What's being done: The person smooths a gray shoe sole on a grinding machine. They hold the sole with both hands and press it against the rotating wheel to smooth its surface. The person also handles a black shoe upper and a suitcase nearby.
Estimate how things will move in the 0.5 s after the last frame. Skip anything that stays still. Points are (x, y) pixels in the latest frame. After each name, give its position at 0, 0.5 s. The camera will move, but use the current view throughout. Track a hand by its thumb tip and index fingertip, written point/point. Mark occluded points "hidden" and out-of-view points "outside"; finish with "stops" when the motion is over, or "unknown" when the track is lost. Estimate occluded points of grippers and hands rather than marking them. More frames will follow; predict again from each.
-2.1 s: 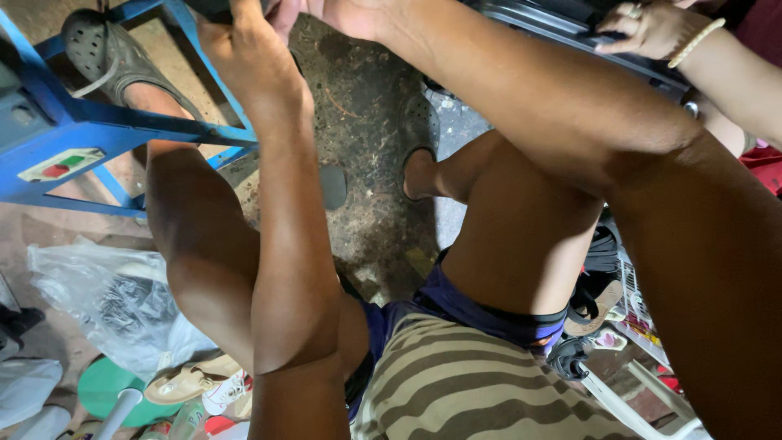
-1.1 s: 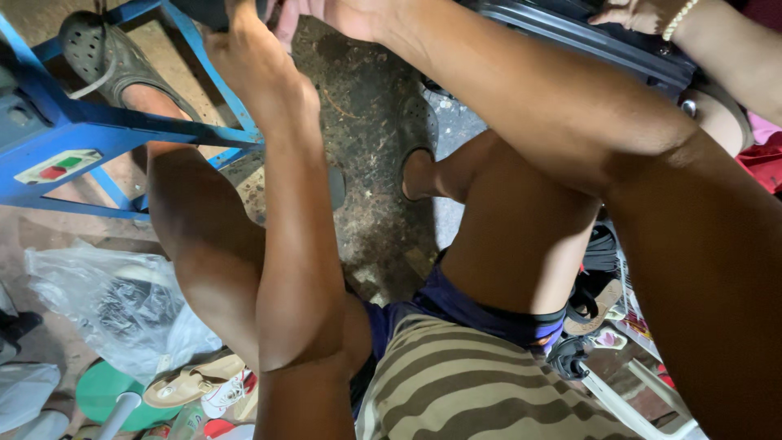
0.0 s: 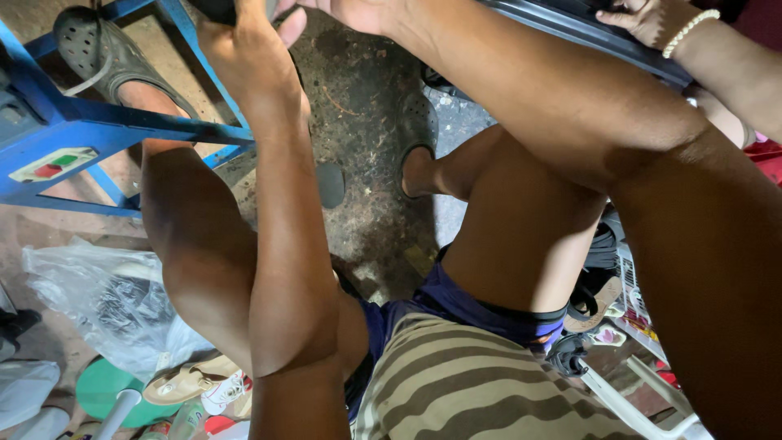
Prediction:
gray shoe sole: (217, 9) (241, 14)
right hand: (602, 17)/(615, 5) (598, 31)/(584, 30)

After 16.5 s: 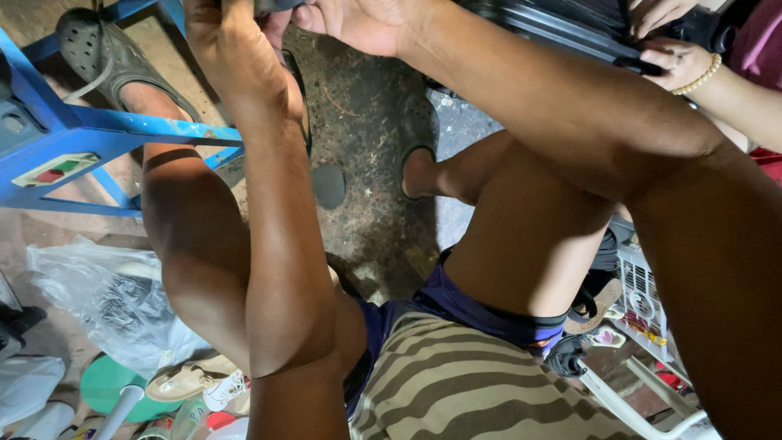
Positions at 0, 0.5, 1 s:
gray shoe sole: (276, 5) (278, 2) (301, 15)

